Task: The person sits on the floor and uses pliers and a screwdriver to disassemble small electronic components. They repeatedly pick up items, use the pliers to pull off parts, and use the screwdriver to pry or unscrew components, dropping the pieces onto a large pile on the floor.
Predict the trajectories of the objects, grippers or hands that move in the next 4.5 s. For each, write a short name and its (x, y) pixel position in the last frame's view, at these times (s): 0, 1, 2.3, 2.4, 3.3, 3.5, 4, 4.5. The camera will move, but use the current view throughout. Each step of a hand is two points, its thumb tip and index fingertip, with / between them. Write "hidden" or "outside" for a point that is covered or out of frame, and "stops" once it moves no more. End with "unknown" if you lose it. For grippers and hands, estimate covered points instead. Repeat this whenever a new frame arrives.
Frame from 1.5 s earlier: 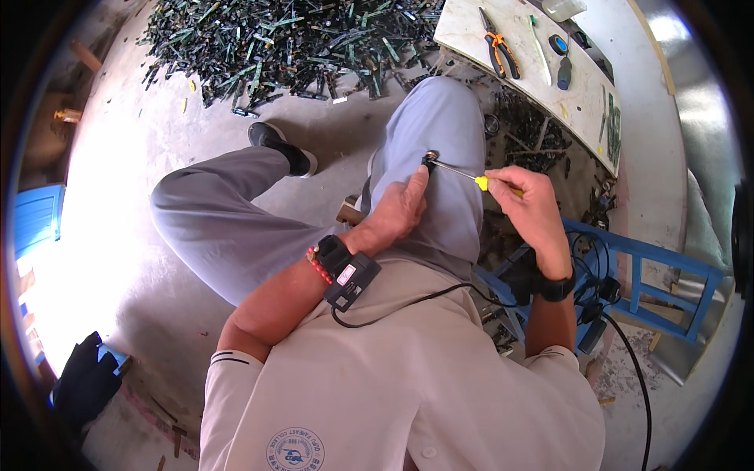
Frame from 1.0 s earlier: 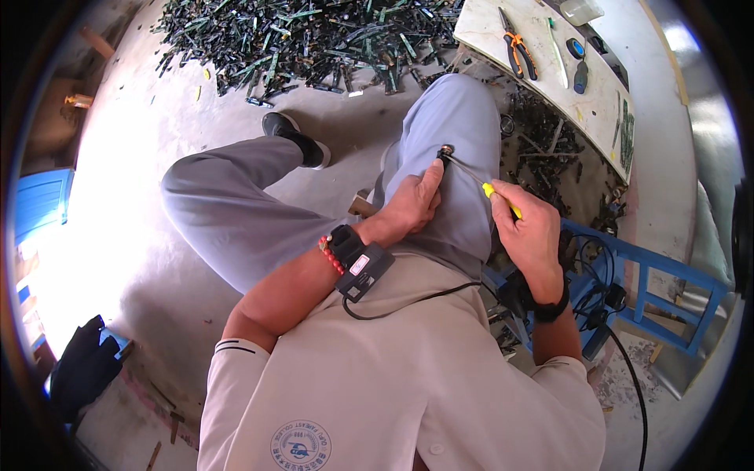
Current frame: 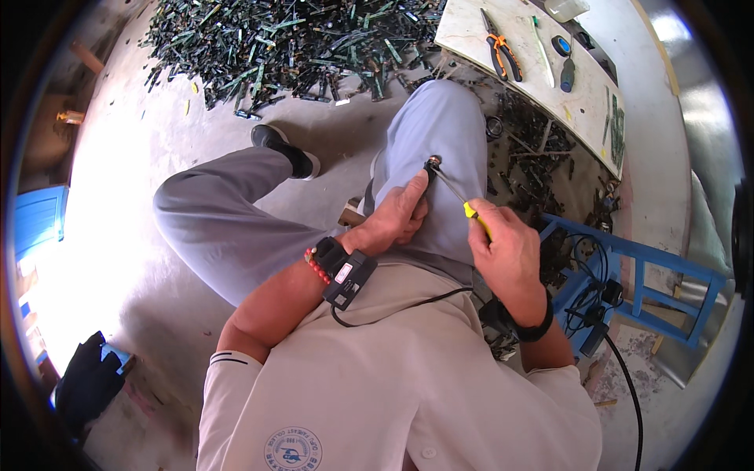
yellow-handled screwdriver: (467, 206) (460, 202) (453, 206) (454, 207) (455, 204) (450, 205) (452, 205) (464, 203)
right hand: (478, 222)/(476, 204) (465, 209)/(465, 201) (455, 219)/(452, 201) (458, 219)/(455, 203) (458, 213)/(455, 199) (450, 211)/(450, 195) (453, 214)/(453, 195) (468, 213)/(464, 198)

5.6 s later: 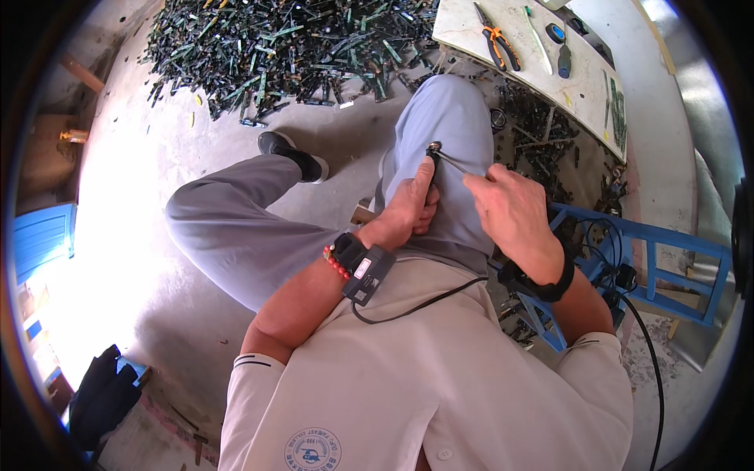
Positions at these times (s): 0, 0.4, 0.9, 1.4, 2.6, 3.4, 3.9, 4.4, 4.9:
right hand: (485, 194)/(476, 185) (480, 179)/(472, 171) (485, 184)/(481, 178) (484, 170)/(483, 173) (479, 174)/(473, 174) (475, 185)/(478, 185) (471, 166)/(471, 170) (481, 162)/(483, 167) (474, 170)/(471, 165)

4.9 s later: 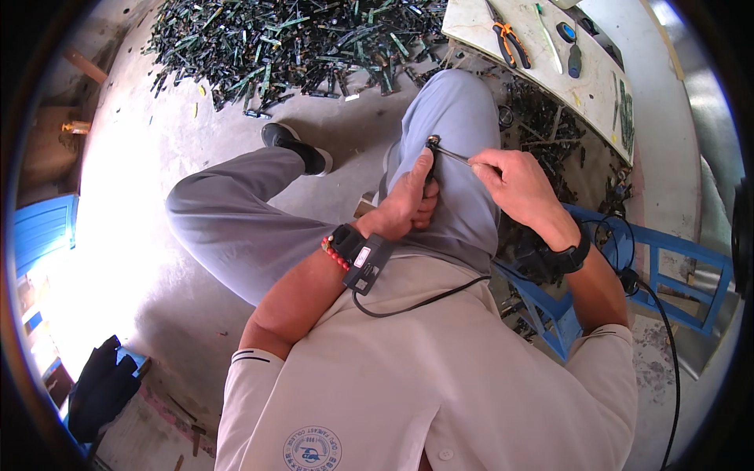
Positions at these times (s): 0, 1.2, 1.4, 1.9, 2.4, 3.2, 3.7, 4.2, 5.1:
yellow-handled screwdriver: (468, 162) (471, 166) (471, 165) (519, 131) (558, 49) (537, 44) stops
orange and black needle-nose pliers: (504, 31) (504, 31) (504, 31) (504, 31) (504, 31) (504, 30) (503, 30) (497, 59) (427, 193)
small black electronic component: (432, 157) (425, 163) (426, 163) (423, 162) (411, 164) (405, 162) (401, 160) (399, 162) (394, 163)
left hand: (426, 148)/(410, 192) (414, 148)/(412, 191) (416, 149)/(413, 192) (413, 151)/(409, 193) (402, 154)/(399, 195) unknown
right hand: (481, 168)/(477, 163) (477, 177)/(478, 174) (478, 175)/(478, 175) (515, 140)/(509, 128) (544, 59)/(551, 53) (497, 39)/(516, 39) (489, 43)/(517, 50) (532, 74)/(490, 77) (455, 223)/(422, 217)

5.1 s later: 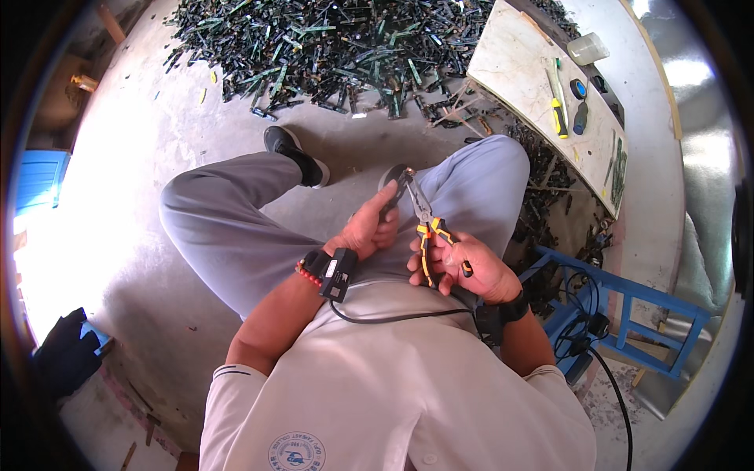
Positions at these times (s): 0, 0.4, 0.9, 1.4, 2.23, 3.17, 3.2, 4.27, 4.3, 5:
left hand: (390, 180)/(384, 217) (393, 184)/(383, 220) (398, 185)/(384, 221) (398, 187)/(384, 222) (400, 188)/(381, 224) (398, 189)/(384, 225) (398, 188)/(381, 225) (397, 196)/(385, 231) stops
right hand: (448, 258)/(417, 247) (454, 252)/(423, 241) (459, 249)/(427, 240) (460, 242)/(427, 243) (462, 231)/(433, 238) (456, 246)/(422, 247) (457, 247)/(422, 247) (456, 235)/(429, 242) (456, 235)/(429, 242) (461, 245)/(424, 246)

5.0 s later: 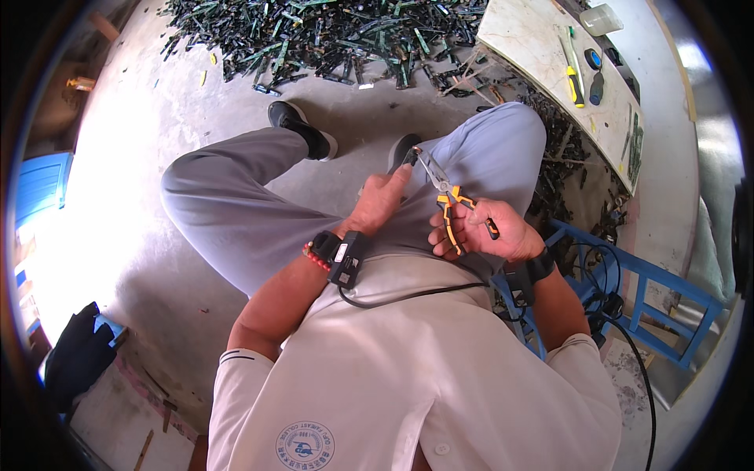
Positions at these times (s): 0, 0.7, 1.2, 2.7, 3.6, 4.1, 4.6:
left hand: (407, 166)/(394, 197) (412, 174)/(394, 204) (406, 190)/(403, 193) (402, 171)/(388, 199) (403, 180)/(391, 206) stops
right hand: (475, 217)/(437, 218) (469, 209)/(438, 219) (470, 206)/(440, 207) (458, 210)/(429, 219) (471, 205)/(439, 207) (470, 218)/(436, 220) (474, 223)/(437, 225)

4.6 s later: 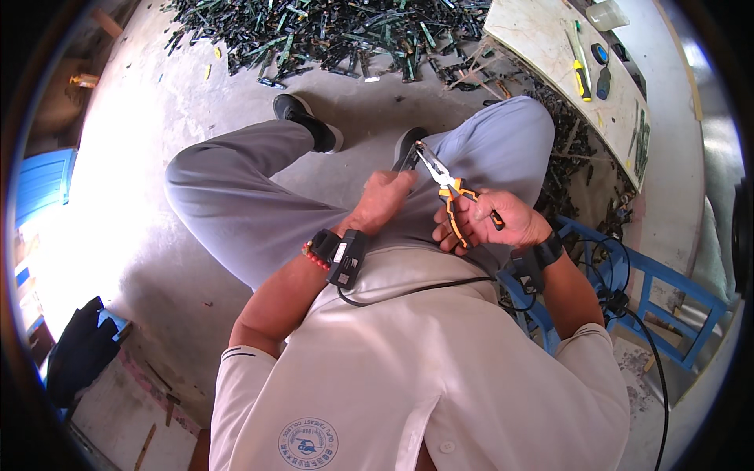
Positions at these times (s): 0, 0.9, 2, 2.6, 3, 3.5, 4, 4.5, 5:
orange and black needle-nose pliers: (451, 190) (450, 186) (445, 191) (454, 179) (454, 173) (452, 172) (447, 168) (458, 162) (471, 137)
left hand: (411, 172)/(399, 199) (411, 176)/(396, 194) (406, 175)/(395, 195) (408, 173)/(392, 190) (407, 173)/(393, 190) (405, 174)/(390, 191) (399, 171)/(392, 196) (402, 169)/(383, 196) (395, 165)/(375, 193)
right hand: (481, 215)/(444, 217) (471, 203)/(446, 214) (459, 213)/(440, 214) (471, 202)/(461, 206) (475, 188)/(462, 198) (461, 178)/(459, 195) (461, 187)/(463, 173) (473, 176)/(471, 156) (482, 160)/(465, 157)

